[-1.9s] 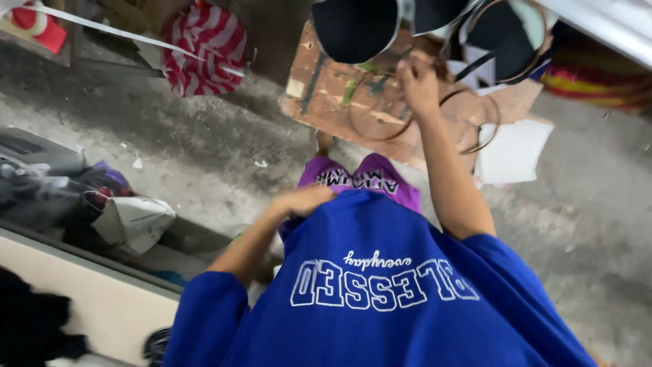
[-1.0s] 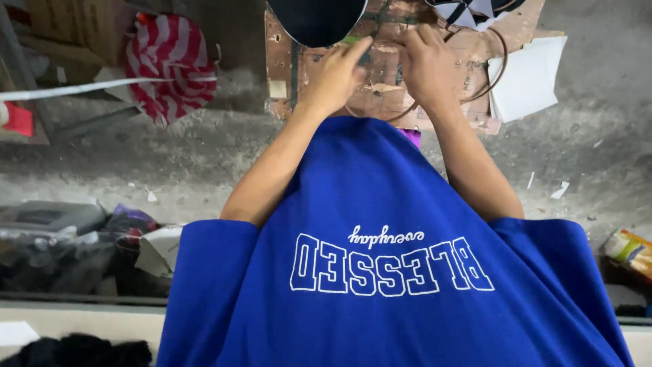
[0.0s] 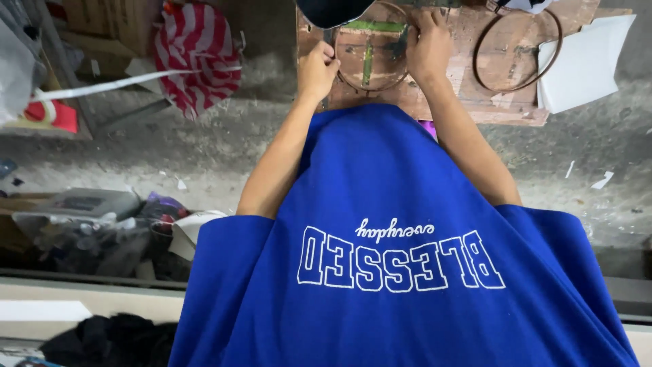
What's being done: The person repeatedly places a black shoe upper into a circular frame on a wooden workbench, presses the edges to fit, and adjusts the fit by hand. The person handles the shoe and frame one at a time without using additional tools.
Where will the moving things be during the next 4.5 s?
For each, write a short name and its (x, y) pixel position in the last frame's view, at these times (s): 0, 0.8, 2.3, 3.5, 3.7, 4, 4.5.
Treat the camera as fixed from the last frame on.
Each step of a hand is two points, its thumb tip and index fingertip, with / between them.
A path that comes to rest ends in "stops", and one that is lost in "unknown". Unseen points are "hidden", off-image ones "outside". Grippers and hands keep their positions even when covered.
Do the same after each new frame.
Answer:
black fabric panel: (332, 10) outside (368, 56) (367, 41) (368, 40) (370, 42) (371, 48)
left hand: (336, 60)/(333, 57) (330, 41)/(342, 10) (359, 29)/(356, 24) (361, 20)/(353, 18) (357, 17)/(351, 19) (360, 18)/(355, 18) (364, 50)/(365, 27)
right hand: (415, 28)/(414, 20) (403, 23)/(397, 9) (386, 36)/(390, 34) (381, 27)/(391, 29) stops

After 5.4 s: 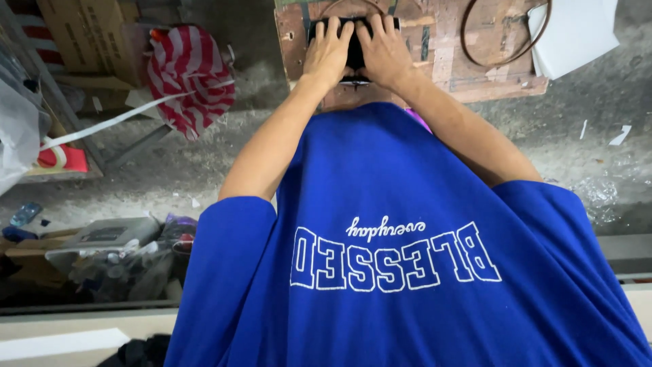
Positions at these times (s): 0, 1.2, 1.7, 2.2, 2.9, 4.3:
left hand: (341, 68)/(350, 28) (347, 41)/(348, 19) (347, 76)/(349, 25) (347, 79)/(349, 26) (350, 82)/(345, 26) unknown
right hand: (358, 71)/(360, 26) (363, 49)/(362, 31) (361, 75)/(360, 27) (358, 81)/(358, 25) (418, 45)/(425, 40) unknown

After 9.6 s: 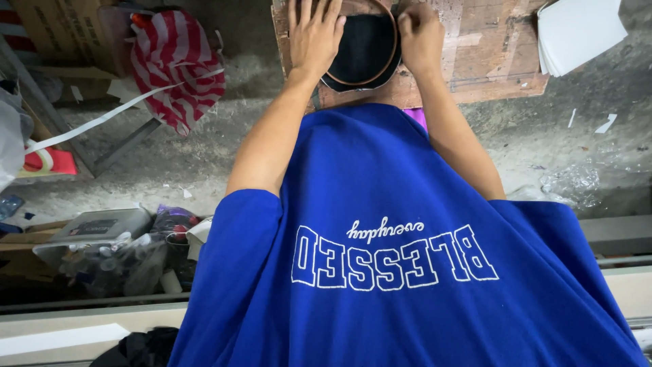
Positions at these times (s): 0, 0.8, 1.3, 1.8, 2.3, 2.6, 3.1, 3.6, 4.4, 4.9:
left hand: (343, 16)/outside (341, 14)/outside (338, 15)/outside (343, 14)/outside (342, 16)/outside (342, 14)/outside (340, 14)/outside (343, 12)/outside outside (407, 19)/outside
right hand: (407, 16)/(404, 14) (392, 18)/outside (387, 5)/outside (389, 13)/outside (375, 19)/outside (374, 16)/outside (375, 20)/outside (375, 20)/outside (372, 27)/outside (351, 51)/(365, 2)

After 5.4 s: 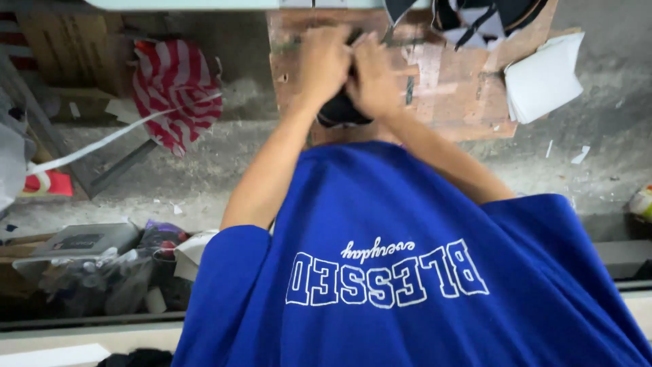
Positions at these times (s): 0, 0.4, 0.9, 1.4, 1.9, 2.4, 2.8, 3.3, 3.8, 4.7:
black fabric panel: (341, 104) (346, 95) (346, 95) (351, 96) (354, 106) (373, 118) (391, 114) (383, 106) (376, 108) (417, 128)
brown hoop with screw clamp: hidden (347, 83) (346, 81) (349, 82) (356, 95) (366, 106) (378, 100) (372, 99) (366, 99) (341, 76)
plain brown hoop: (341, 84) (347, 85) (346, 83) (349, 83) (356, 93) (363, 103) (372, 98) (461, 71) (457, 84) (457, 84)
left hand: (346, 49)/(343, 50) (312, 65)/(309, 69) (311, 65)/(308, 73) (319, 69)/(318, 58) (382, 68)/(379, 77) (392, 81)/(385, 82) (404, 78)/(400, 97) (434, 90)/(440, 75) (337, 88)/(324, 73) (304, 61)/(312, 41)
right hand: (349, 78)/(353, 43) (384, 63)/(386, 57) (382, 66)/(382, 61) (380, 70)/(383, 72) (392, 89)/(389, 90) (392, 88)/(398, 89) (402, 75)/(399, 73) (487, 103)/(497, 79) (398, 93)/(416, 70) (455, 89)/(456, 93)

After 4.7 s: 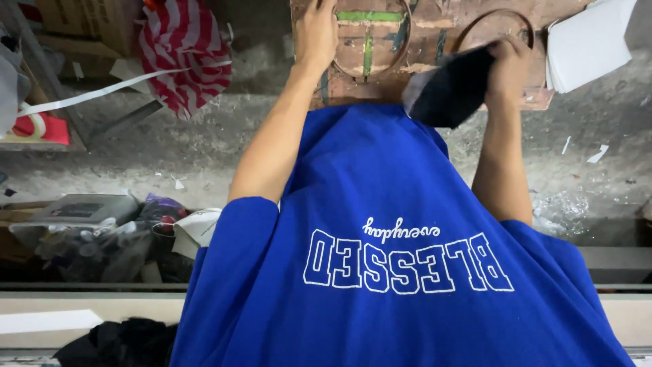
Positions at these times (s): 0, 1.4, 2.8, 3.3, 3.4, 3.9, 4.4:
black fabric panel: (451, 88) (397, 91) (371, 44) (370, 46) (371, 46) (372, 49) (374, 54)
left hand: (330, 12)/outside (328, 24)/(333, 7) (357, 13)/(350, 9) (359, 11)/(352, 16) (359, 11)/(353, 17) (354, 11)/(350, 10) (365, 46)/(365, 20)
right hand: (492, 50)/(493, 55) (409, 38)/(412, 31) (380, 20)/(390, 22) (379, 15)/(389, 19) (379, 16)/(388, 19) (378, 16)/(388, 18) (378, 12)/(394, 7)

